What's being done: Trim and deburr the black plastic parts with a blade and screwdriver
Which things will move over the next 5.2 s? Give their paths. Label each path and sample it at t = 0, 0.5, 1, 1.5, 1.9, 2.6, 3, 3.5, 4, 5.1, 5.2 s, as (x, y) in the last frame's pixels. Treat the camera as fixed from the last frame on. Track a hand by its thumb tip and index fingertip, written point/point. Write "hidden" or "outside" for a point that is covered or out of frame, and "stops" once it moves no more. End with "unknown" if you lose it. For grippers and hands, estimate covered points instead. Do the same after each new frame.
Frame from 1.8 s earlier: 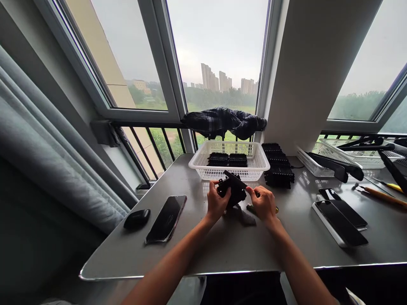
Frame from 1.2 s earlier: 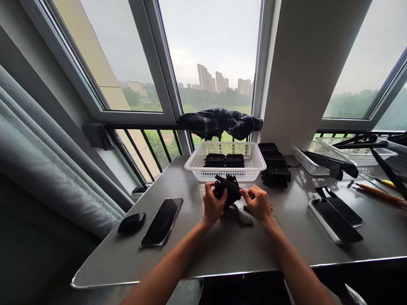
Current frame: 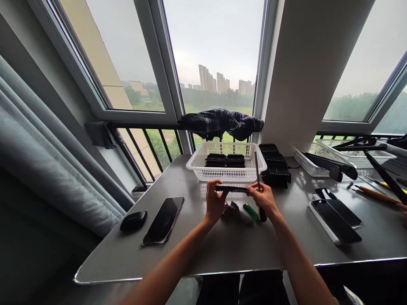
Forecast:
black rectangular plastic part: (231, 189) (237, 190) (239, 192) (240, 192) (232, 181) (231, 181) (230, 182) (227, 180) (225, 181) (240, 184) (240, 183)
flat file with yellow and black handle: (259, 186) (265, 184) (263, 187) (263, 183) (257, 182) (253, 196) (254, 195) (256, 192) (259, 192) (250, 188) (250, 188)
left hand: (227, 188)/(221, 185) (224, 190)/(225, 188) (227, 186)/(225, 180) (234, 189)/(234, 186) (227, 188)/(223, 181) (225, 185)/(222, 182) (226, 185)/(221, 181) (223, 183)/(219, 178) (222, 182)/(219, 177) (237, 192)/(229, 191) (238, 194)/(230, 192)
right hand: (248, 187)/(250, 191) (255, 181)/(254, 184) (249, 190)/(251, 179) (255, 182)/(255, 185) (256, 183)/(258, 196) (244, 192)/(248, 199) (245, 192)/(251, 200) (249, 189)/(256, 198) (252, 188)/(258, 197) (245, 190)/(246, 194) (244, 190)/(244, 194)

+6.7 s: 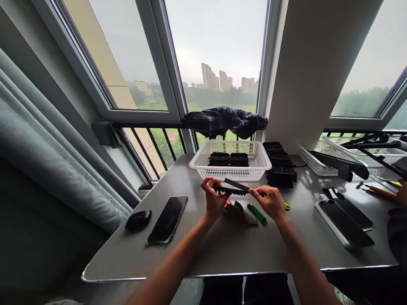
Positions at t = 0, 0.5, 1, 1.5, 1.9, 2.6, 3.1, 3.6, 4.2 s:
black rectangular plastic part: (230, 190) (227, 189) (226, 188) (225, 188) (224, 188) (225, 189) (229, 189) (236, 195) (244, 184)
flat file with yellow and black handle: (256, 192) (265, 193) (268, 192) (269, 192) (269, 193) (264, 195) (262, 188) (255, 191) (271, 192)
left hand: (232, 190)/(213, 180) (228, 189)/(211, 180) (227, 188)/(211, 181) (227, 187)/(209, 180) (223, 188)/(210, 181) (226, 187)/(210, 179) (228, 189)/(214, 182) (233, 198)/(224, 196) (239, 191)/(231, 175)
right hand: (250, 190)/(252, 196) (256, 190)/(259, 195) (259, 190)/(262, 195) (260, 189)/(263, 194) (261, 189)/(265, 194) (258, 191)/(261, 196) (254, 190)/(254, 193) (246, 195)/(248, 190) (256, 189)/(258, 183)

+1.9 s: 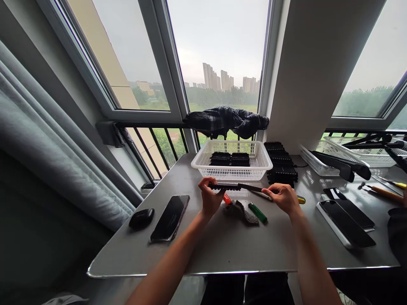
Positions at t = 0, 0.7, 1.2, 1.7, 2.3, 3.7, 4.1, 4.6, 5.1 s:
black rectangular plastic part: (225, 187) (226, 188) (230, 189) (237, 194) (245, 184) (239, 190) (240, 191) (238, 191) (231, 184)
flat file with yellow and black handle: (270, 193) (265, 195) (263, 188) (256, 191) (272, 192) (266, 199) (265, 198) (266, 198) (269, 191)
left hand: (224, 188)/(211, 181) (227, 187)/(211, 178) (230, 189)/(215, 182) (234, 197)/(225, 195) (240, 191)/(232, 174) (233, 191)/(231, 189) (236, 192)/(233, 190) (236, 193)/(231, 189) (230, 187)/(226, 185)
right hand: (262, 189)/(266, 194) (259, 191)/(262, 196) (255, 189)/(255, 193) (247, 195)/(249, 189) (256, 188)/(258, 182) (253, 192)/(261, 202) (253, 192)/(261, 202) (254, 191)/(262, 201) (261, 183)/(264, 186)

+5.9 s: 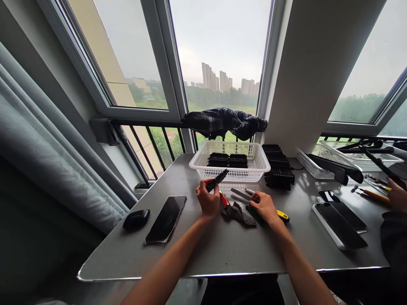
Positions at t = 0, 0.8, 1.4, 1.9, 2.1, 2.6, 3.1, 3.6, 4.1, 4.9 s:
black rectangular plastic part: (217, 180) (233, 191) (231, 190) (218, 191) (218, 190) (229, 160) (235, 153) (223, 152) (218, 149) (221, 148)
gray cloth scrap: (239, 214) (239, 214) (239, 214) (239, 214) (235, 211) (257, 148) (247, 136) (246, 131) (234, 156) (238, 146)
left hand: (216, 185)/(214, 181) (223, 193)/(223, 191) (224, 187)/(226, 177) (205, 177)/(218, 175) (204, 175)/(218, 174) (216, 142)/(233, 144) (223, 136)/(238, 135) (212, 132)/(228, 133) (207, 132)/(221, 132) (209, 131)/(225, 131)
right hand: (250, 201)/(251, 200) (248, 189)/(245, 190) (244, 194)/(244, 193) (236, 208)/(236, 198) (235, 217)/(228, 209) (254, 148)/(250, 147) (248, 150)/(241, 140) (249, 147)/(243, 137) (241, 167)/(232, 169) (244, 163)/(232, 153)

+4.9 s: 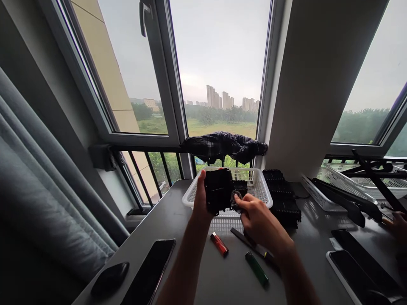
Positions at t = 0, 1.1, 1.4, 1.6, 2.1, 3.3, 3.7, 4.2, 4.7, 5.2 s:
black rectangular plastic part: (219, 190) (223, 191) (224, 191) (224, 191) (225, 192) (240, 201) (233, 194) (224, 191) (227, 194) (227, 191)
gray cloth scrap: (237, 202) (230, 204) (231, 215) (232, 216) (226, 218) (246, 186) (232, 196) (224, 195) (226, 197) (228, 198)
left hand: (207, 171)/(223, 169) (214, 173)/(222, 166) (214, 173)/(217, 166) (215, 173)/(216, 166) (214, 174)/(220, 167) (235, 177)/(250, 178) (222, 173)/(242, 173) (208, 169)/(230, 167) (214, 170)/(234, 170) (213, 170)/(231, 171)
right hand: (245, 211)/(231, 197) (236, 208)/(225, 197) (237, 214)/(229, 217) (238, 213)/(233, 223) (232, 219)/(230, 231) (253, 198)/(247, 182) (243, 204)/(234, 190) (236, 208)/(225, 192) (240, 204)/(230, 191) (240, 206)/(228, 195)

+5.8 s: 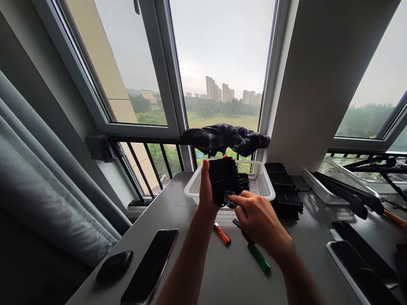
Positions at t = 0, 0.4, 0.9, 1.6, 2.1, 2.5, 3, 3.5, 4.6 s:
black rectangular plastic part: (224, 180) (245, 189) (232, 183) (243, 186) (231, 182) (239, 184) (238, 187) (230, 184) (235, 184)
gray cloth scrap: (230, 200) (245, 189) (228, 199) (238, 197) (244, 207) (234, 185) (237, 186) (243, 189) (252, 186)
left hand: (207, 159)/(228, 158) (233, 165)/(252, 166) (217, 160)/(237, 159) (227, 164)/(245, 160) (212, 160)/(231, 156) (227, 163)/(245, 160) (227, 163)/(245, 161) (216, 161)/(235, 156) (234, 171)/(234, 165)
right hand: (241, 205)/(228, 204) (253, 192)/(241, 175) (238, 209)/(223, 196) (241, 195)/(231, 175) (247, 200)/(230, 204) (240, 198)/(229, 177) (245, 197)/(233, 174) (248, 196)/(237, 174) (245, 184)/(239, 171)

